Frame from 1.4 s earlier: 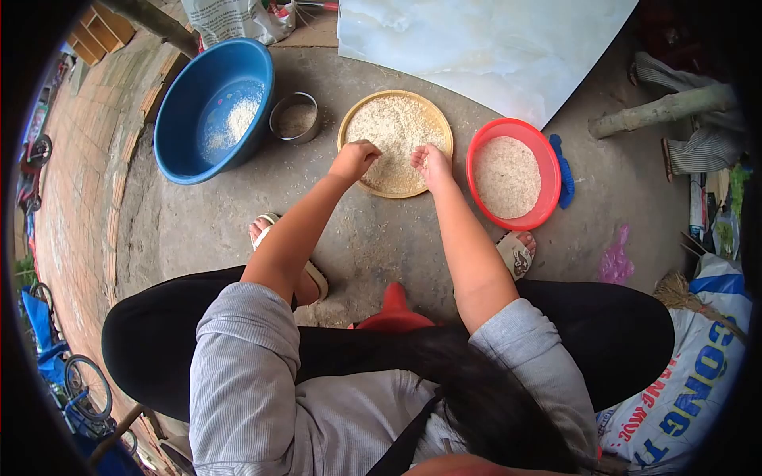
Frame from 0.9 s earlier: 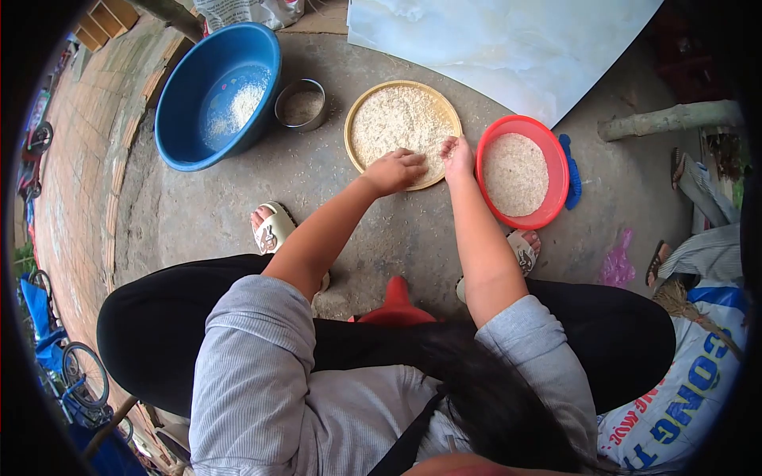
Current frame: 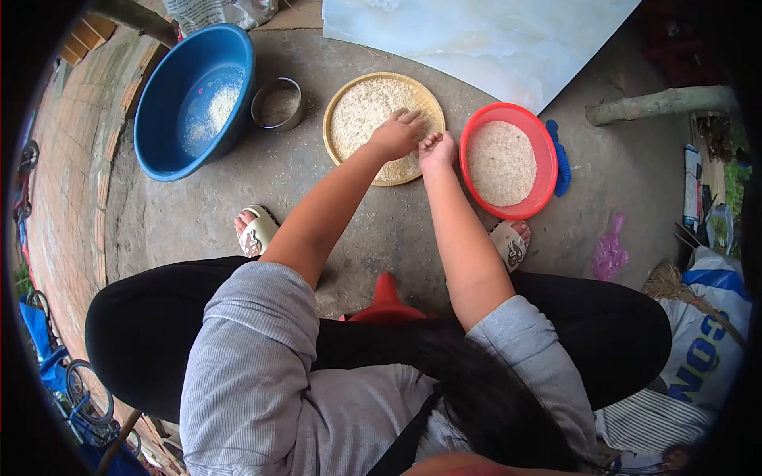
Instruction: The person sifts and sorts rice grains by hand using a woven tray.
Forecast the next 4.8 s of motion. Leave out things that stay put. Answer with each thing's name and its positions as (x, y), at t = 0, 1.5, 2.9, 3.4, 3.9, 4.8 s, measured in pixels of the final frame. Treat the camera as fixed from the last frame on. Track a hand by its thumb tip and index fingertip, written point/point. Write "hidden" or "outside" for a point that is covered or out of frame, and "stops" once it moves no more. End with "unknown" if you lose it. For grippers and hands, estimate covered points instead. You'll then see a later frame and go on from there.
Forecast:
small metal bowl: (277, 104) (272, 105) (340, 57) stops
left hand: (417, 135)/(422, 120) (387, 142)/(384, 119) (370, 104)/(363, 86) (419, 136)/(431, 114) (383, 74)/(393, 78) (413, 45)/(443, 54)
right hand: (447, 130)/(437, 134) (284, 62)/(280, 79) (415, 116)/(417, 101) (431, 119)/(438, 103) (424, 108)/(428, 96) (419, 94)/(394, 84)

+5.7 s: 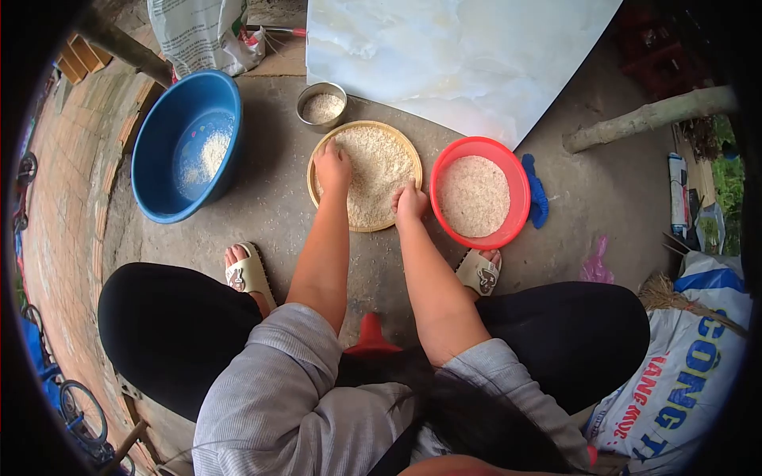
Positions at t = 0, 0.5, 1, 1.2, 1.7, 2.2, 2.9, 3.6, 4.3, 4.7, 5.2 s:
left hand: (340, 152)/(333, 139) (402, 152)/(399, 141) (377, 143)/(379, 135) (370, 150)/(369, 136) (347, 158)/(348, 153) (362, 190)/(359, 169) (370, 152)/(364, 143) (374, 156)/(375, 150) (370, 155)/(370, 152) (367, 177)/(368, 160) (364, 148)/(364, 145)
right hand: (413, 177)/(400, 191) (413, 178)/(403, 190) (408, 158)/(393, 158) (399, 148)/(385, 146) (402, 149)/(388, 148) (400, 139)/(391, 137) (397, 147)/(386, 146) (394, 153)/(382, 153) (396, 155)/(384, 154) (404, 149)/(394, 147) (396, 153)/(385, 152)

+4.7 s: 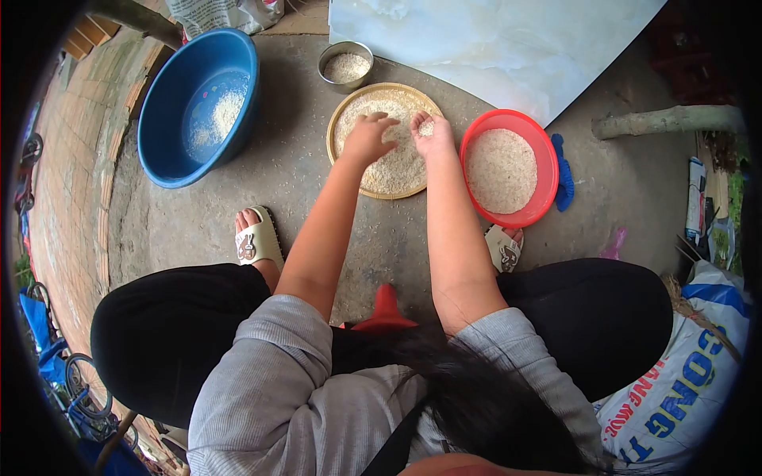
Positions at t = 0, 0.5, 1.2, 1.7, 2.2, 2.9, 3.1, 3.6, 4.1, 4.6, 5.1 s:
round woven tray: (388, 140) (388, 140) (388, 140) (388, 140) (388, 140) (361, 150) (379, 128) outside (327, 84) (429, 37) (402, 34)
left hand: (393, 141)/(395, 124) (392, 110)/(393, 108) (364, 101)/(378, 97) (332, 65)/(342, 80) (339, 60)/(337, 58) (302, 128)/(298, 120) (312, 97)/(310, 89) unknown
right hand: (432, 115)/(422, 112) (423, 118)/(413, 117) (377, 101)/(371, 104) (404, 131)/(408, 120) (401, 133)/(411, 119) (427, 140)/(434, 132) (457, 112)/(459, 112) (634, 33)/(623, 45) (513, 49)/(505, 77) (542, 22)/(524, 33) (553, 1)/(539, 26)

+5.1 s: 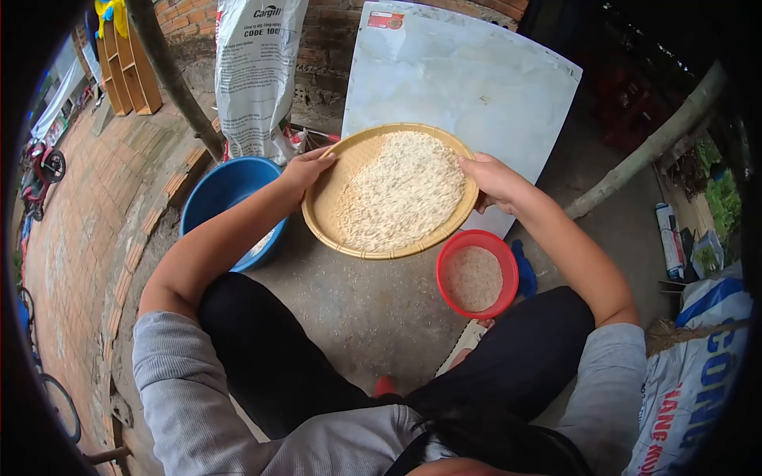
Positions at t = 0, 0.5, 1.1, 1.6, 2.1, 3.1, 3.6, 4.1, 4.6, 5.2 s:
round woven tray: (391, 190) (406, 189) (372, 197) (390, 189) (376, 203) (384, 192) (314, 150) (214, 212) (191, 218) (223, 195)
left hand: (335, 156)/(343, 149) (344, 149)/(350, 143) (321, 162)/(329, 159) (330, 143)/(336, 132) (321, 169)/(325, 164) (323, 163)/(329, 160) (259, 151)/(261, 146) (184, 224)/(181, 223) (172, 223)/(164, 211) (211, 210)/(225, 185)
right hand: (463, 159)/(459, 175) (463, 164)/(459, 178) (441, 165)/(437, 182) (452, 169)/(447, 180) (444, 179)/(439, 193) (445, 164)/(441, 171) (375, 135)/(370, 142) (280, 216)/(269, 205) (293, 233)/(272, 223) (328, 225)/(317, 207)

